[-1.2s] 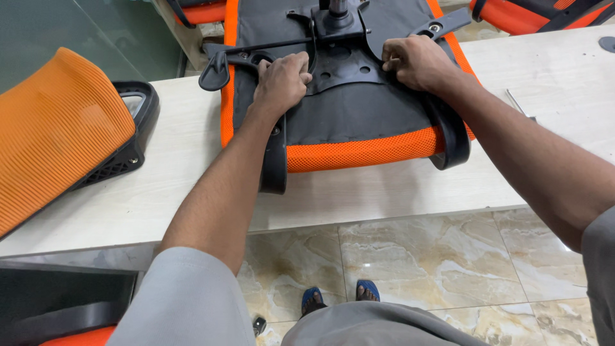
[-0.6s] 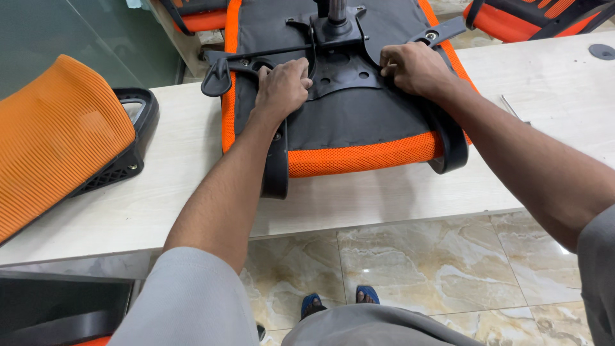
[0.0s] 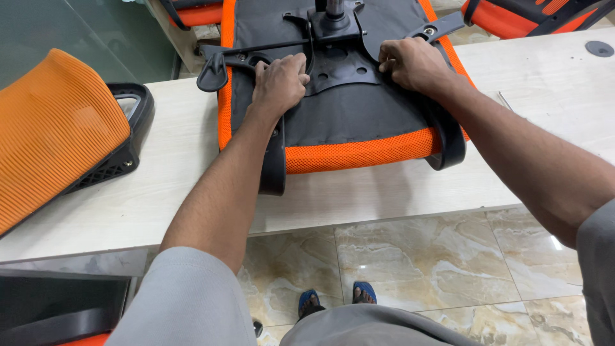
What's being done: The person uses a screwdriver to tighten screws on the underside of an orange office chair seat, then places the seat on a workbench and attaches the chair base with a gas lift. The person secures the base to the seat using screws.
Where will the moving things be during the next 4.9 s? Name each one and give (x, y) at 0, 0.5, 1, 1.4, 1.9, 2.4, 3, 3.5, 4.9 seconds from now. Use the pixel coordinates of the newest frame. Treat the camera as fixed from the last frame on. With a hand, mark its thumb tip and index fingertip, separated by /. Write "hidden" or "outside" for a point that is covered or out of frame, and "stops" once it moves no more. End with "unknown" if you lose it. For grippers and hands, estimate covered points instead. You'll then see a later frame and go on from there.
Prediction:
left hand: (307, 79)/(301, 83) (306, 76)/(299, 81) (293, 66)/(289, 69) (302, 76)/(296, 77) (302, 80)/(298, 81) (303, 81)/(298, 78) (306, 78)/(297, 80) (317, 72)/(311, 70) (523, 171)/(515, 155)
right hand: (392, 66)/(384, 64) (383, 64)/(386, 63) (402, 46)/(399, 50) (387, 61)/(392, 60) (386, 68)/(392, 67) (386, 71)/(389, 67) (385, 70)/(389, 66) (400, 82)/(394, 69) (534, 159)/(528, 152)

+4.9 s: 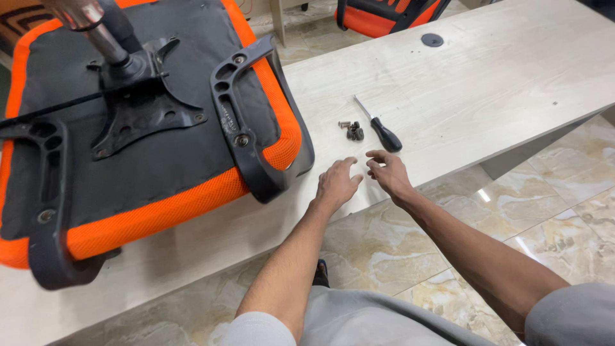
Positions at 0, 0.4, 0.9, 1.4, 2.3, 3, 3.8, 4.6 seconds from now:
small dark screw: hidden (360, 133) (359, 141) (320, 87) (195, 89) (190, 95) (188, 99) (193, 99)
left hand: (360, 177)/(353, 162) (355, 178)/(349, 172) (359, 174)/(356, 170) (312, 87)/(309, 70) (173, 98)/(172, 90) (170, 98)/(173, 95) stops
right hand: (370, 162)/(368, 156) (362, 138)/(361, 124) (360, 142)/(361, 139) (329, 86)/(321, 78) (199, 97)/(194, 77) (200, 104)/(196, 91) (192, 103)/(195, 96) (195, 112)/(190, 93)

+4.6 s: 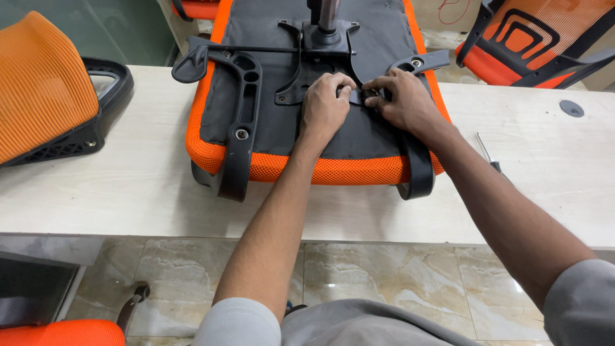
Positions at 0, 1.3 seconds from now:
right hand: (365, 105)/(365, 87) (372, 95)/(374, 93)

